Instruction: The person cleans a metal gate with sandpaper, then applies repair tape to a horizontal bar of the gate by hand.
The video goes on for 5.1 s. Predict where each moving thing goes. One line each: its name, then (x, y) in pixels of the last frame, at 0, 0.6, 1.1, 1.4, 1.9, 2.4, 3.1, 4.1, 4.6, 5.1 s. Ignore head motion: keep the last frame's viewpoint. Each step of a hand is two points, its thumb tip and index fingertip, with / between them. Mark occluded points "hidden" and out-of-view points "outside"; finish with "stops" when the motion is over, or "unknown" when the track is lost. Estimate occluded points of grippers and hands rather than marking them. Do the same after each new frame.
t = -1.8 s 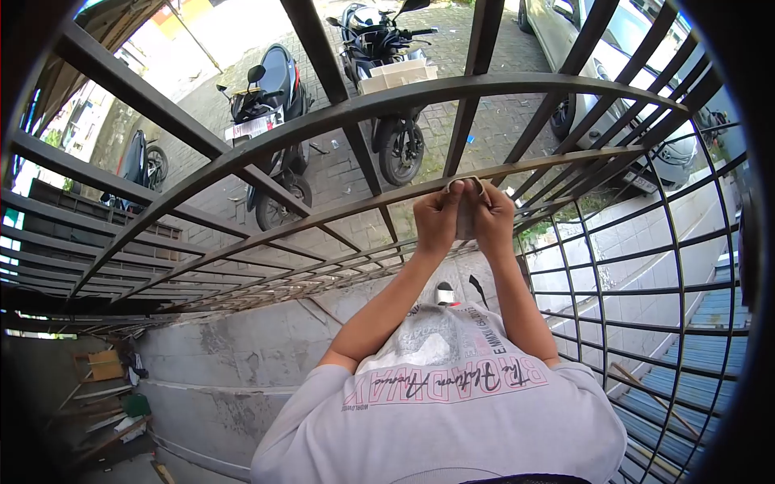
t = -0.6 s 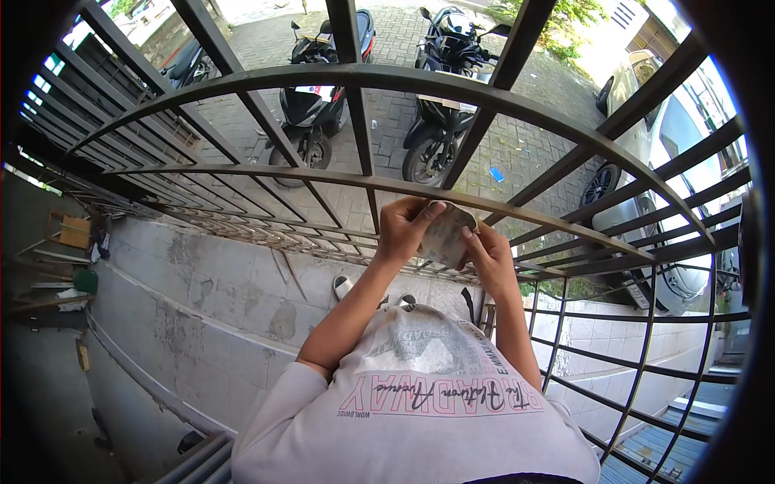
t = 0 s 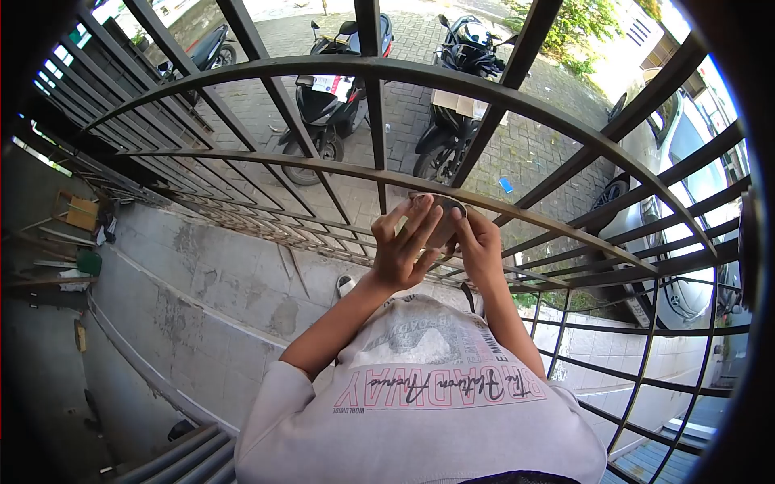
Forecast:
round gray sandpaper piece: (440, 221) (431, 204) (445, 200) (405, 189) (398, 188) (455, 200) (463, 202) (422, 186) (411, 185) (424, 191)
left hand: (436, 246)/(436, 213) (439, 228)/(434, 194) (451, 227)/(439, 185) (430, 216)/(418, 178) (415, 210)/(400, 172) (448, 226)/(445, 183) (456, 228)/(455, 184) (439, 221)/(425, 176) (414, 212)/(416, 173) (433, 215)/(436, 180)
right hand: (455, 211)/(449, 230) (449, 220)/(440, 214) (454, 226)/(447, 204) (462, 240)/(450, 224) (459, 243)/(448, 231) (460, 234)/(451, 221) (472, 239)/(457, 229) (450, 218)/(438, 211) (455, 232)/(443, 229) (451, 232)/(458, 184)

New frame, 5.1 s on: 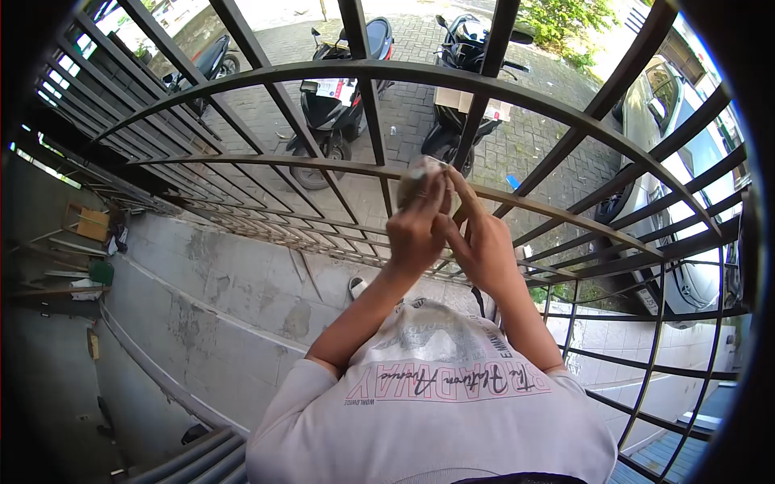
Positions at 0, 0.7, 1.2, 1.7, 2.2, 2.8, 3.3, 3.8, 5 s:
round gray sandpaper piece: (423, 183) (427, 185) (385, 182) (419, 176) (418, 178) (411, 173) (415, 184) (414, 176) (415, 176)
left hand: (433, 206)/(433, 172) (431, 206)/(437, 175) (407, 196)/(414, 166) (434, 200)/(444, 164) (438, 207)/(444, 173) (438, 197)/(441, 162) (412, 206)/(411, 162) (415, 208)/(410, 157) (411, 213)/(409, 154)
right hand: (451, 221)/(454, 174) (446, 234)/(445, 189) (441, 237)/(440, 193) (446, 240)/(453, 180) (453, 235)/(450, 186) (443, 234)/(452, 172) (429, 224)/(447, 167) (422, 223)/(435, 165) (416, 214)/(431, 162)

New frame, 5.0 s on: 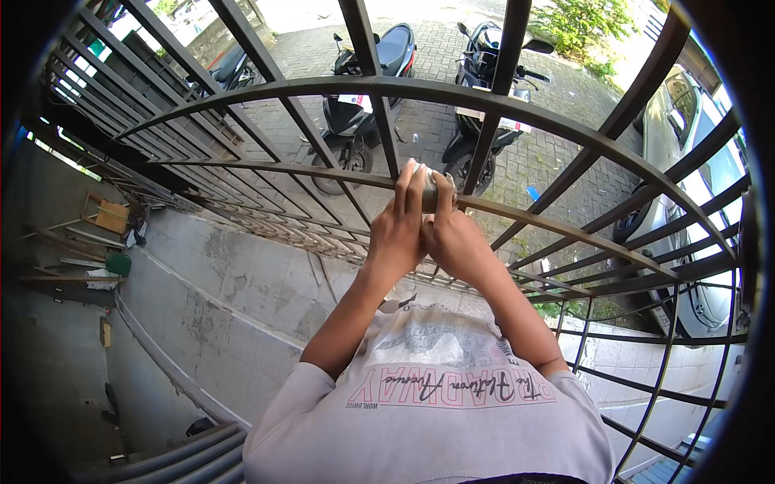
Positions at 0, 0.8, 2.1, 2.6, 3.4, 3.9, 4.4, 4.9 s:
round gray sandpaper piece: (429, 190) (429, 193) (430, 190) (432, 196) (434, 197) (429, 192) (444, 200) (426, 197)
left hand: (425, 226)/(422, 168) (428, 225)/(420, 176) (427, 219)/(420, 171) (427, 228)/(420, 174) (429, 231)/(426, 179) (419, 229)/(416, 174) (439, 228)/(436, 177) (433, 223)/(422, 174)
right hand: (429, 229)/(446, 176) (429, 236)/(447, 181) (428, 227)/(445, 176) (435, 235)/(454, 183) (437, 238)/(460, 184) (426, 230)/(452, 177) (442, 234)/(463, 180) (431, 231)/(445, 178)

